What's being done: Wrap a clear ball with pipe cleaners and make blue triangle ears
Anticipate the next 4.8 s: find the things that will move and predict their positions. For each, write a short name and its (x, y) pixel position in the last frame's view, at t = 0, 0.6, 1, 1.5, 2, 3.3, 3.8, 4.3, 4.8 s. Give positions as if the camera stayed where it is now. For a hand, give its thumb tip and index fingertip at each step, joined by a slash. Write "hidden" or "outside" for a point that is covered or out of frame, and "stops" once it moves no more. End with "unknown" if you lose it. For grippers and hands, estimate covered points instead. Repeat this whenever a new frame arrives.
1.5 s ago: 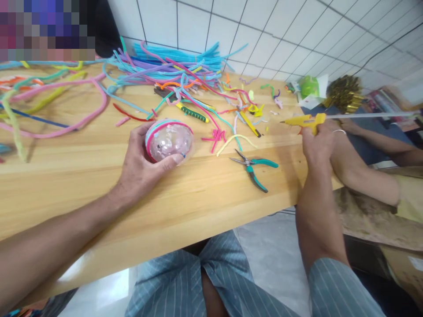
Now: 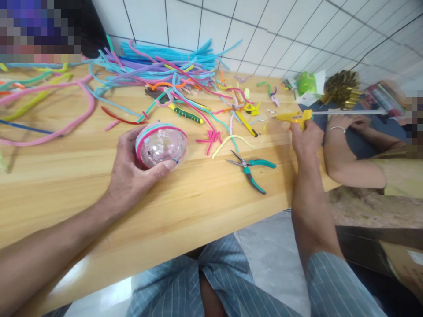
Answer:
yellow hot glue gun: (296, 118) (296, 119) (298, 120) (307, 123) (314, 125) hidden hidden (308, 126) (309, 126)

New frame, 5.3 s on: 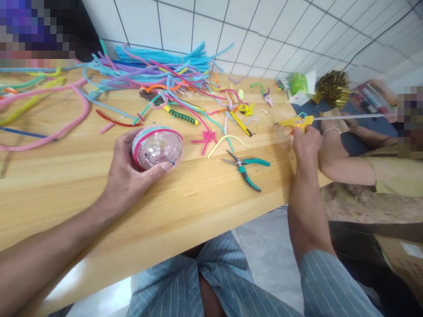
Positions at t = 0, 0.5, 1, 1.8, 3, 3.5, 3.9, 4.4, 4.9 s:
yellow hot glue gun: (299, 123) (300, 122) (299, 121) (298, 121) (286, 119) (301, 116) (296, 114) stops
right hand: (296, 131)/(297, 132) (298, 130)/(299, 131) (297, 129)/(300, 129) (296, 130)/(297, 131) (287, 126)/(287, 128) (297, 123)/(298, 122) (290, 123)/(293, 123) (283, 126)/(279, 123) (279, 124)/(275, 124)

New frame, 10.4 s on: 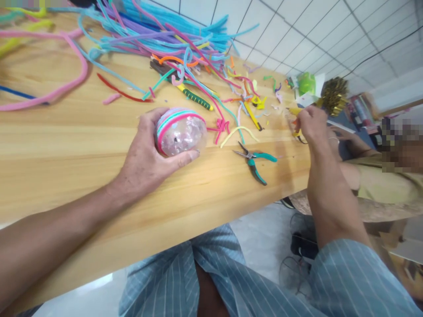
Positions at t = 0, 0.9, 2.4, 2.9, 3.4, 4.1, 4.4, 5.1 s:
right hand: (300, 117)/(293, 121) (287, 126)/(284, 124) (289, 114)/(292, 115) unknown

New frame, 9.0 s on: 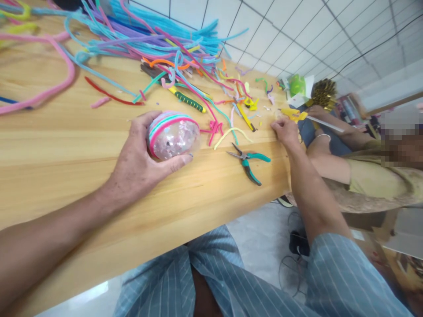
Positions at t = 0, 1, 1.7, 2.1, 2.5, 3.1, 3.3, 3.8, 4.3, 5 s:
right hand: (273, 125)/(272, 125) (277, 132)/(273, 132) (273, 123)/(266, 123) (273, 126)/(265, 124) (270, 127)/(264, 126) (272, 118)/(268, 120) (267, 116)/(263, 120) (268, 121)/(263, 118) (270, 125)/(266, 126) (319, 95)/(319, 91)

